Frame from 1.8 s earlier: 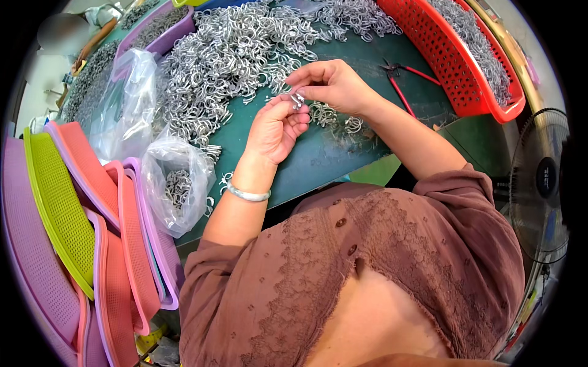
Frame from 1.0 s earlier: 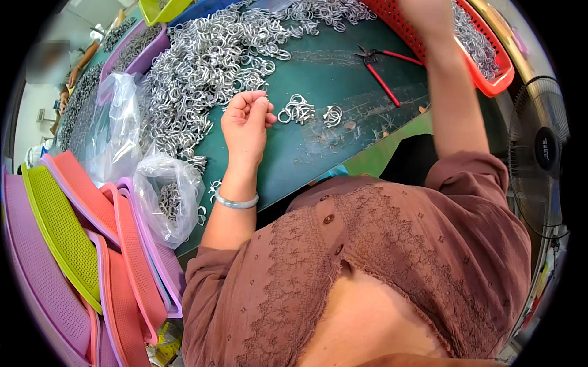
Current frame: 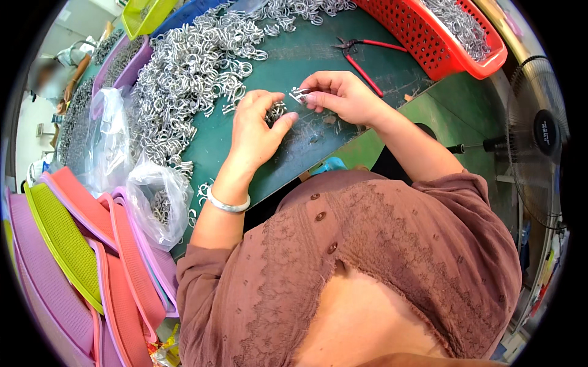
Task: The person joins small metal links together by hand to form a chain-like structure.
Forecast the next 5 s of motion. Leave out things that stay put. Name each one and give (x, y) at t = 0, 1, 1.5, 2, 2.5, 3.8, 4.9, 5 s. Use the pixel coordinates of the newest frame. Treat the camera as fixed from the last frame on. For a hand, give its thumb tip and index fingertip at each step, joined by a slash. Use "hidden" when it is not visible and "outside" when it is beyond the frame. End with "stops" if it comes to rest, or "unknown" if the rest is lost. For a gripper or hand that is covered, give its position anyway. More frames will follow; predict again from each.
small bunch of silver metal links: (300, 95) (277, 86) (273, 85) (274, 84) (274, 84) (278, 89) (288, 68) (301, 21)
left hand: (289, 115)/(282, 99) (269, 94)/(269, 91) (264, 90)/(266, 89) (265, 91)/(265, 87) (266, 92)/(265, 88) (278, 95)/(279, 80) (265, 88)/(270, 78) (255, 89)/(257, 79)
right hand: (309, 98)/(301, 94) (292, 87)/(281, 79) (292, 89)/(285, 80) (293, 92)/(286, 81) (289, 94)/(281, 86) (293, 89)/(289, 87) (306, 59)/(301, 64) (326, 15)/(318, 18)

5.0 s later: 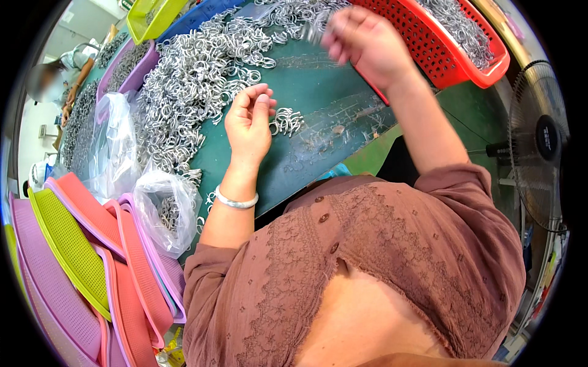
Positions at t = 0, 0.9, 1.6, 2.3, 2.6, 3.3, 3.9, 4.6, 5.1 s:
larger tangle of silver metal links: (287, 121) (287, 111) (306, 133) (297, 119) (301, 118) (298, 119) (295, 119) (295, 105) (291, 100)
loose silver metal links: hidden hidden (318, 94) (321, 88) (312, 90) (295, 99) (329, 98) (326, 97) (324, 98)
left hand: (265, 96)/(268, 87) (301, 124)/(282, 101) (299, 126)/(294, 103) (282, 122)/(295, 110) (291, 114)/(292, 101) (295, 110)/(291, 101) (294, 127)/(288, 112) (302, 117)/(297, 96) (289, 108)/(290, 94)
right hand: (339, 24)/(331, 27) (301, 105)/(292, 90) (321, 101)/(308, 84) (319, 84)/(312, 83) (312, 86)/(303, 89) (300, 97)/(295, 104) (315, 110)/(300, 92) (305, 100)/(298, 82) (307, 101)/(297, 79)

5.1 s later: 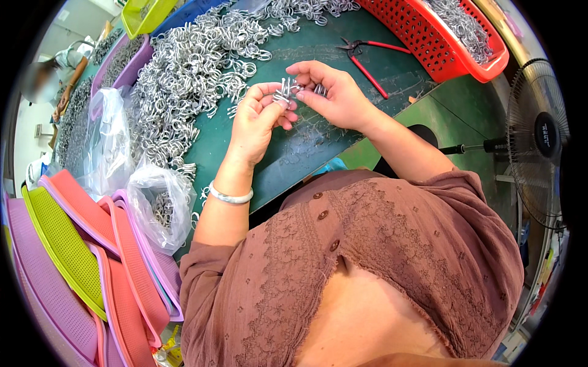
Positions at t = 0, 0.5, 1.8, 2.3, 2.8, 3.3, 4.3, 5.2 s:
left hand: (284, 101)/(285, 86) (281, 104)/(289, 97) (282, 103)/(290, 90) (284, 101)/(289, 94) (279, 96)/(288, 93) (297, 105)/(294, 94) (276, 94)/(294, 98) (274, 91)/(289, 97)

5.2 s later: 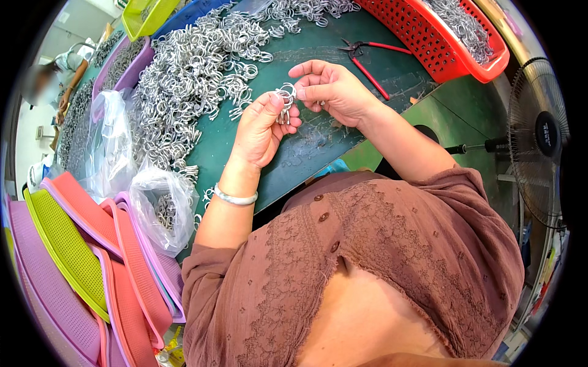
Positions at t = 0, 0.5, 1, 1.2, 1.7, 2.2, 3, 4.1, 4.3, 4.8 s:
loose silver metal links: (322, 103) (320, 85) (319, 83) (317, 85) (315, 86) (312, 88) (321, 99) (317, 86) (318, 83) (316, 79)
left hand: (275, 93)/(290, 100) (287, 99)/(289, 91) (281, 100)/(286, 95) (285, 100)/(286, 93) (283, 104)/(294, 100) (284, 101)/(293, 94) (282, 97)/(286, 99) (278, 99)/(288, 93) (273, 98)/(283, 91) (289, 107)/(294, 93)

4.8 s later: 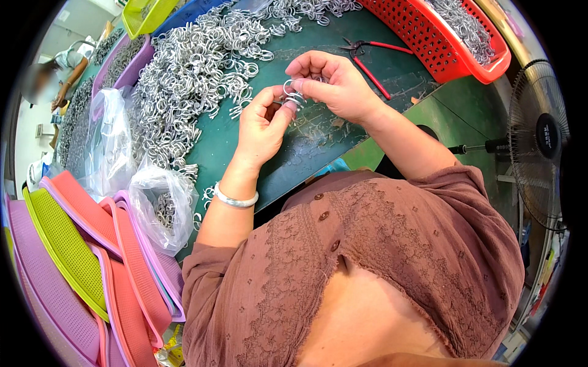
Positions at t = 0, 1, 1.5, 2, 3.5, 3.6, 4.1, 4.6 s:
larger tangle of silver metal links: (292, 95) (271, 107) (293, 112) (283, 104) (282, 97) (284, 93) (280, 90) (275, 94)
left hand: (290, 105)/(295, 92) (267, 94)/(278, 93) (288, 100)/(298, 102) (279, 91)/(291, 89) (263, 86)/(294, 95) (269, 89)/(295, 96) (269, 96)/(281, 103) (267, 97)/(273, 107)
right hand: (297, 83)/(291, 74) (299, 84)/(289, 81) (226, 69)/(225, 70) (139, 39)/(140, 33) (290, 81)/(285, 77) (293, 78)/(289, 74) (291, 80)/(279, 71) (280, 81)/(277, 77)

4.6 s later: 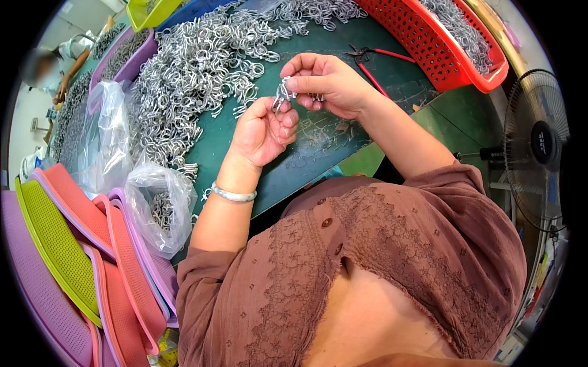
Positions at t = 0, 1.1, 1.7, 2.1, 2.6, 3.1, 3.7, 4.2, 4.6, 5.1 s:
larger tangle of silver metal links: (283, 95) (291, 89) (299, 62) hidden hidden hidden hidden hidden hidden hidden
small bunch of silver metal links: hidden hidden hidden hidden hidden hidden (288, 82) (290, 93) stops
left hand: (273, 97)/(280, 107) (291, 97)/(287, 95) (284, 104)/(279, 97) (294, 105)/(291, 101) (290, 105)/(288, 104) (295, 103)/(294, 103) (283, 93)/(287, 86) (275, 90)/(283, 91) (270, 89)/(281, 94) (266, 87)/(285, 88)
right hand: (290, 82)/(286, 78) (301, 88)/(293, 73) (311, 60)/(303, 47) unknown

